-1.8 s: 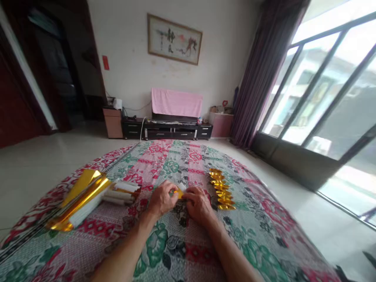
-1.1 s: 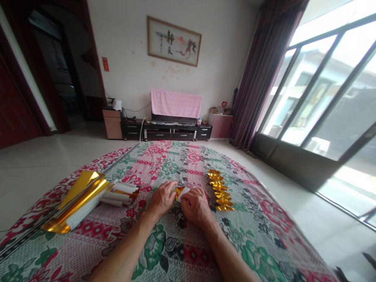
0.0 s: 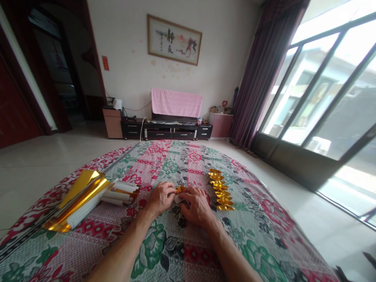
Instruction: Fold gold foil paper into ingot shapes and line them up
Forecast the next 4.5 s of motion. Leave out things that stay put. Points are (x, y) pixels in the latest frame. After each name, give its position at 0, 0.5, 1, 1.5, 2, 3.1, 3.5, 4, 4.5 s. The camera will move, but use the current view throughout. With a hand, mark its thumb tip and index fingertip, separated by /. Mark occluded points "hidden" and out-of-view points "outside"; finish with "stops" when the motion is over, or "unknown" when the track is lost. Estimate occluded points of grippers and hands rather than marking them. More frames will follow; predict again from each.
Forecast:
right hand: (184, 206)/(178, 198) (183, 205)/(176, 199) (177, 201)/(174, 199) (178, 198)/(177, 200) (181, 203)/(177, 195) (182, 196)/(181, 199) stops

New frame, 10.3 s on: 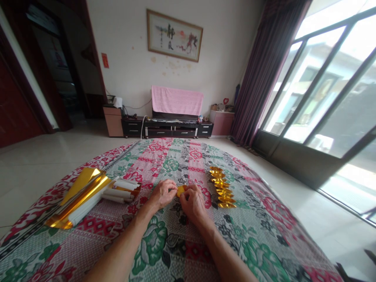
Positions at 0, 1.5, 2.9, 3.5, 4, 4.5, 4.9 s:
right hand: (185, 194)/(183, 199) (188, 202)/(175, 195) (191, 201)/(184, 191) (192, 203)/(183, 194) (190, 202)/(183, 196) (188, 200)/(180, 197) (186, 199)/(180, 197)

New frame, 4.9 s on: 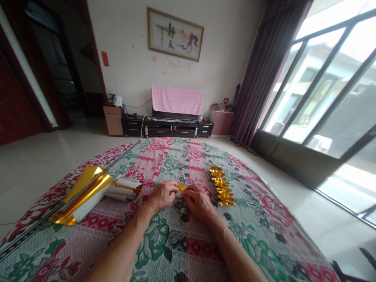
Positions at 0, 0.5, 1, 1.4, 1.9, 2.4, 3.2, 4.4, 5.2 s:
left hand: (173, 192)/(180, 194) (182, 192)/(181, 195) (180, 192)/(180, 196) (179, 192)/(180, 195) stops

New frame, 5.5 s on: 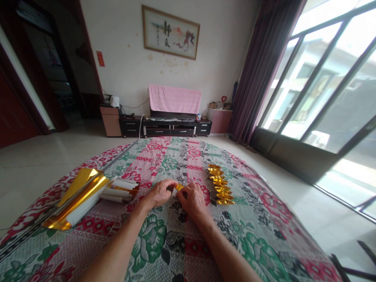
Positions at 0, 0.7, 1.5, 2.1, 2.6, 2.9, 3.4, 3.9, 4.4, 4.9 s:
left hand: (168, 191)/(179, 185) (172, 189)/(180, 186) (174, 193)/(178, 191) (171, 195)/(176, 197) (172, 195)/(177, 198) (173, 195)/(177, 199) (174, 190)/(176, 194) (175, 186)/(180, 184) stops
right hand: (179, 193)/(180, 195) (177, 196)/(180, 196) (186, 194)/(180, 197) (187, 200)/(180, 197) (187, 201)/(180, 198) (186, 201)/(179, 198) (182, 199)/(178, 197) (184, 190)/(180, 190) (186, 192)/(182, 186) (187, 190)/(183, 186)

